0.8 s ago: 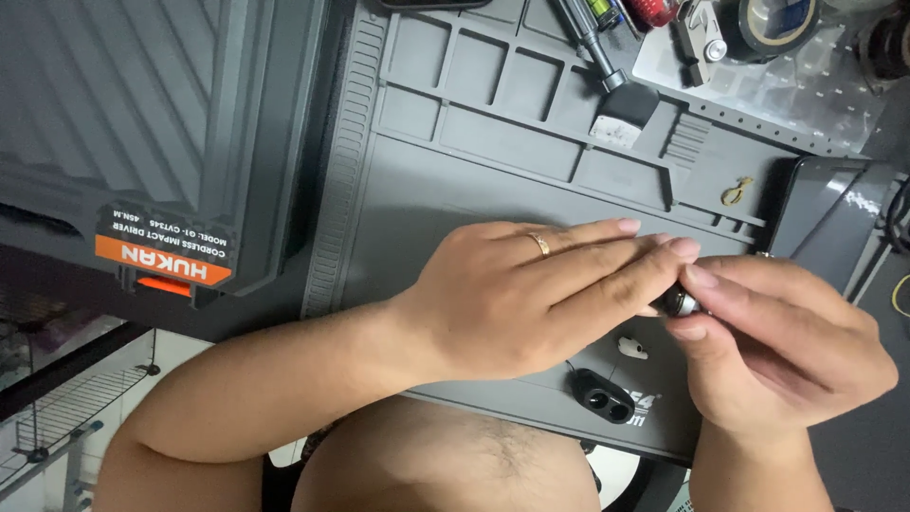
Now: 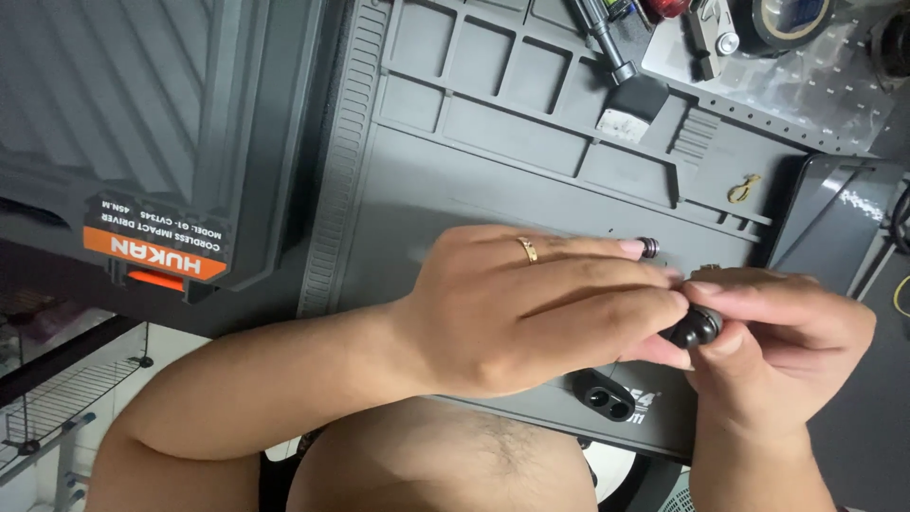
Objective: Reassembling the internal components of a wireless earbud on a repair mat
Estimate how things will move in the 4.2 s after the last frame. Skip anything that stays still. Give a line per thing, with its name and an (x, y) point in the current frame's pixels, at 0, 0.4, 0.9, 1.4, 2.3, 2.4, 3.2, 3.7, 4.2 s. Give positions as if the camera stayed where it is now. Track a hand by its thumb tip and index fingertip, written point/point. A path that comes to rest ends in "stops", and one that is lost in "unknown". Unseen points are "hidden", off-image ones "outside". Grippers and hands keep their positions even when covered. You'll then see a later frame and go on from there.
small rounded black earbud housing: (692, 327) (700, 328) (686, 314) (683, 306) (685, 305) (680, 302) (690, 365) (687, 376) (703, 325)
left hand: (694, 360)/(663, 310) (654, 310)/(685, 312) (658, 304)/(680, 297) (656, 306)/(680, 289) (672, 304)/(690, 292) (668, 307)/(682, 291) (652, 336)/(685, 344) (662, 353)/(682, 354) (688, 350)/(726, 285)
right hand: (709, 329)/(708, 287) (712, 340)/(725, 290) (679, 325)/(709, 288) (677, 320)/(697, 279) (678, 318)/(696, 275) (673, 317)/(692, 272) (691, 386)/(652, 321) (702, 394)/(649, 353) (756, 328)/(662, 331)

